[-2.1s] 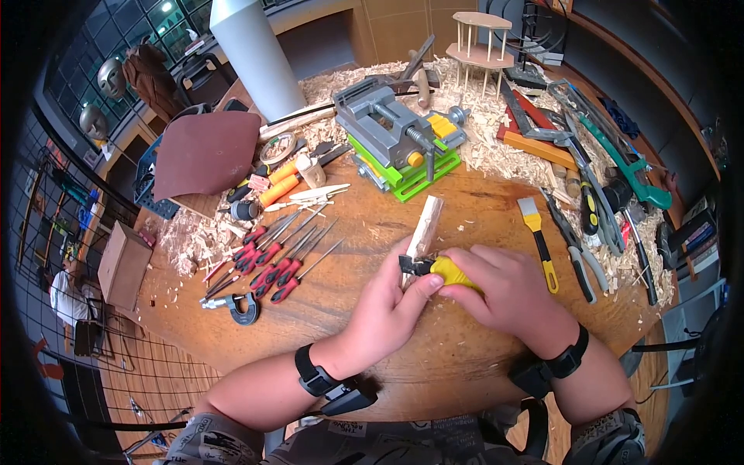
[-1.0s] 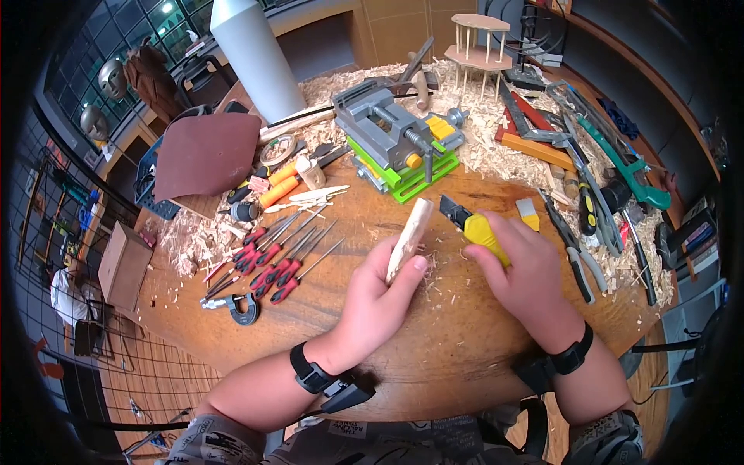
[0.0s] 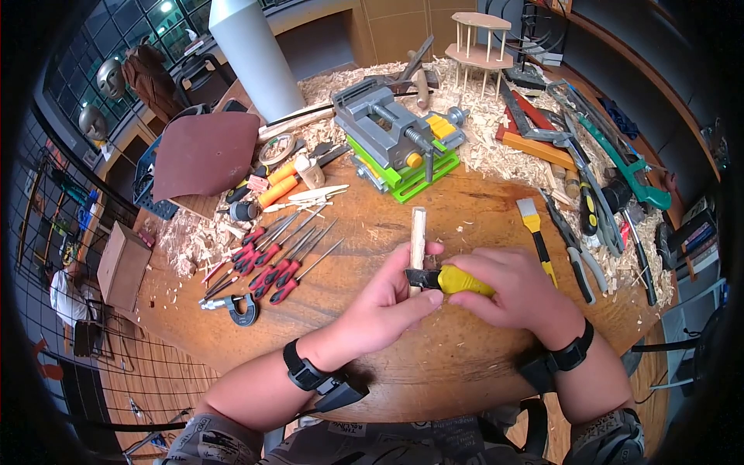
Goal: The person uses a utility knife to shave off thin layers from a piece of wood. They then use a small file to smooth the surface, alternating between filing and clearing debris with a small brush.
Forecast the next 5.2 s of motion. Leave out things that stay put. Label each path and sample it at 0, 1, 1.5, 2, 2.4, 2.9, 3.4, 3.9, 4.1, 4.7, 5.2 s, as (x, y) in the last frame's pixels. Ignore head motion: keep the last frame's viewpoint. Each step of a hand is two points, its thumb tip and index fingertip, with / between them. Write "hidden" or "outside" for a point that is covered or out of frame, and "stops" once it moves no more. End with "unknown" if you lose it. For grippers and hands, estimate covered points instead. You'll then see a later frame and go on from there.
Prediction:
yellow and black utility knife: (464, 281) (461, 280) (461, 273) (461, 277) (478, 253) (460, 278) (460, 272) (458, 277) (456, 274) (453, 267) (457, 280)
left hand: (439, 296)/(442, 252) (442, 286)/(433, 267) (436, 280)/(425, 265) (437, 280)/(425, 258) (426, 270)/(428, 261) (433, 285)/(438, 253) (434, 278)/(434, 257) (434, 280)/(433, 247) (434, 278)/(434, 248) (429, 272)/(430, 249) (434, 279)/(432, 244)
right hand: (454, 302)/(455, 267) (453, 294)/(456, 259) (449, 293)/(454, 255) (449, 295)/(453, 261) (457, 273)/(467, 236) (450, 295)/(455, 261) (448, 292)/(455, 256) (447, 297)/(451, 262) (446, 295)/(450, 258) (445, 290)/(451, 249) (447, 296)/(448, 262)

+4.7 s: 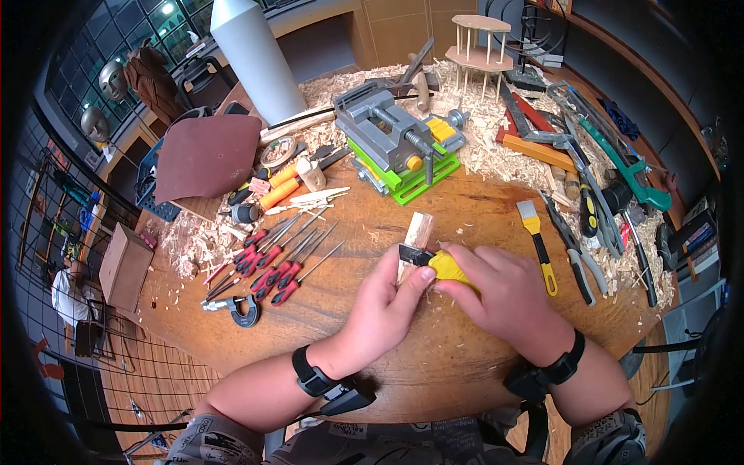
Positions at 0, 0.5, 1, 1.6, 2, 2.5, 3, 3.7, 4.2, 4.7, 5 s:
small pale wooden stick: (414, 245) (417, 251) (417, 249) (402, 245) (387, 231) (396, 225) (392, 222) (404, 247) (403, 248) (400, 243) (399, 271)
yellow and black utility knife: (452, 269) (456, 281) (455, 276) (476, 253) (489, 235) (475, 245) (469, 225) (476, 253) (460, 271) (483, 238) (482, 239)
left hand: (429, 273)/(430, 251) (433, 281)/(432, 246) (434, 278)/(433, 248) (418, 263)/(422, 254) (394, 244)/(407, 232) (391, 236)/(406, 232) (388, 234)/(410, 232) (415, 280)/(414, 229) (424, 272)/(415, 242) (403, 250)/(411, 267) (387, 245)/(417, 270)
right hand: (444, 291)/(450, 251) (447, 298)/(448, 264) (445, 296)/(446, 258) (458, 273)/(468, 237) (473, 253)/(485, 219) (457, 261)/(471, 217) (449, 242)/(460, 200) (459, 272)/(469, 229) (449, 291)/(454, 253) (464, 255)/(478, 214) (465, 256)/(480, 215)

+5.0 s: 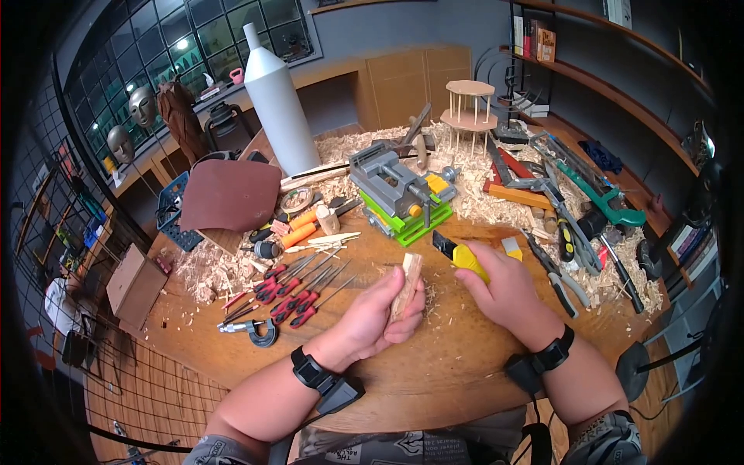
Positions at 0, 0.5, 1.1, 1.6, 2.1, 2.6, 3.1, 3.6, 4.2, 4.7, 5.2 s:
small pale wooden stick: (406, 287) (425, 300) (435, 307) (432, 311) (414, 267) (408, 280) (410, 276) (411, 283) (396, 271) (387, 264) (390, 269)
yellow and black utility knife: (470, 262) (482, 256) (473, 280) (464, 287) (476, 266) (471, 267) (468, 270) (465, 275) (455, 285) (458, 272) (448, 285)
left hand: (396, 267)/(419, 286) (432, 304)/(449, 284) (444, 319)/(457, 310) (441, 318)/(446, 323) (413, 277)/(429, 265) (405, 282)/(424, 270) (401, 282)/(424, 267) (402, 290)/(424, 278) (423, 284)/(417, 272) (409, 275)/(403, 267) (417, 279)/(412, 277)
right hand: (457, 275)/(467, 244) (460, 271)/(471, 248) (454, 294)/(453, 280) (458, 300)/(459, 278) (461, 279)/(471, 251) (453, 285)/(467, 250) (452, 287)/(464, 254) (449, 293)/(460, 260) (443, 301)/(449, 270) (449, 290)/(459, 262) (436, 302)/(444, 276)

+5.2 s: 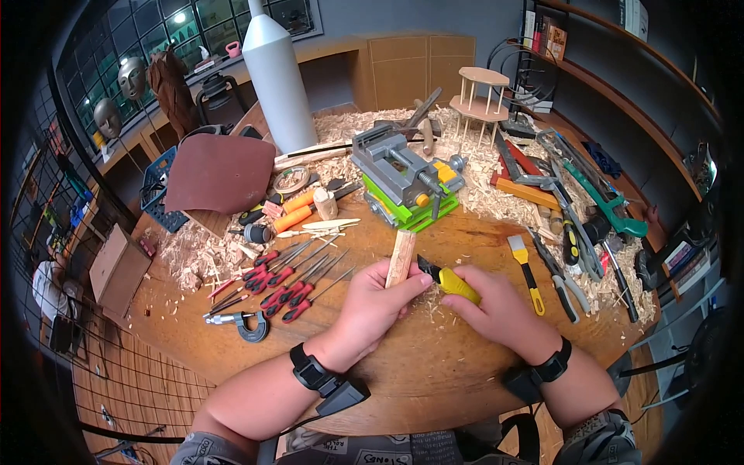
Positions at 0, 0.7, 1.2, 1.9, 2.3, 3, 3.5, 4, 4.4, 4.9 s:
small pale wooden stick: (399, 265) (400, 265) (393, 254) (407, 265) (420, 265) (422, 265) (400, 249) (374, 229) stops
yellow and black utility knife: (458, 285) (457, 294) (469, 295) (476, 272) (482, 271) (480, 279) (532, 254) (380, 302) (453, 293) (451, 371)
left hand: (428, 278)/(421, 276) (427, 278)/(424, 279) (413, 263)/(412, 257) (399, 258)/(421, 242) (411, 270)/(426, 240) (431, 290)/(435, 256) (402, 254)/(409, 249) (378, 235)/(381, 234) stops
right hand: (445, 303)/(453, 274) (450, 300)/(440, 298) (473, 267)/(446, 292) (463, 282)/(471, 257) (465, 282)/(474, 255) (463, 292)/(467, 266) (494, 249)/(505, 229) (509, 225)/(499, 225) (534, 252)/(528, 232) (526, 304)/(534, 282)

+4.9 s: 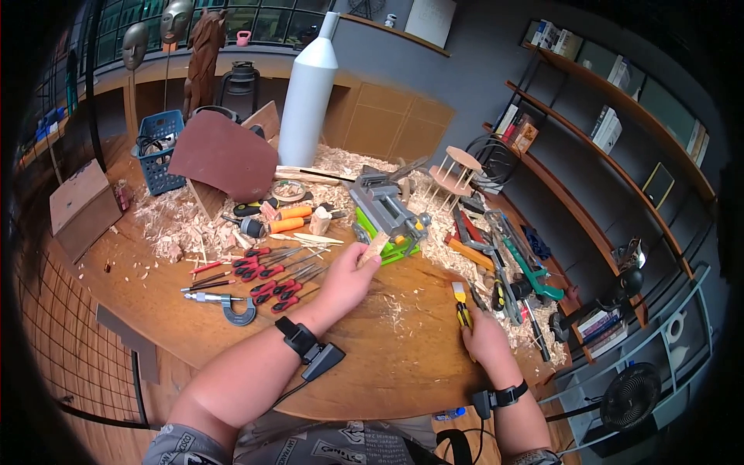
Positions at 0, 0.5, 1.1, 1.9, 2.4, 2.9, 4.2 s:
small pale wooden stick: (371, 252) (369, 251) (363, 245) (357, 242) (353, 239) (352, 238) (341, 229)
yellow and black utility knife: (480, 306) (493, 319) stops
small yellow and black brush: (464, 313) (465, 311) (466, 293) (473, 381) (430, 384) (405, 371) (443, 262)
left hand: (378, 257)/(372, 253) (377, 257)/(371, 254) (370, 251)/(366, 251) (365, 244)/(365, 247) (361, 242)/(361, 245) (359, 239)/(359, 245) (352, 234)/(343, 229)
right hand: (466, 328)/(472, 314) (471, 308)/(473, 298) (465, 301)/(465, 296) (479, 362)/(470, 359) (444, 366)/(435, 362) (423, 348)/(411, 344) (448, 254)/(451, 255)

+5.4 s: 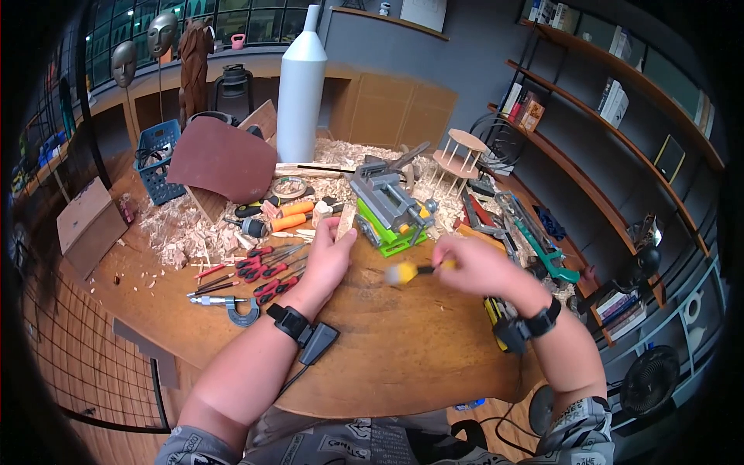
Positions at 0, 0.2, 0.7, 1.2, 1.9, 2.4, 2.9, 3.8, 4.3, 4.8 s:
small yellow and black brush: (425, 270) (372, 329) (364, 365) (394, 354) (432, 338) (459, 317) (496, 248) (494, 286) (477, 277) (498, 253)
right hand: (439, 275)/(436, 266) (396, 316)/(392, 311) (388, 380)/(377, 372) (434, 276)/(436, 276) (446, 335)/(431, 333) (469, 296)/(460, 297) (491, 263)/(485, 262) (494, 286)/(490, 285) (482, 271)/(478, 269) (491, 262)/(486, 260)

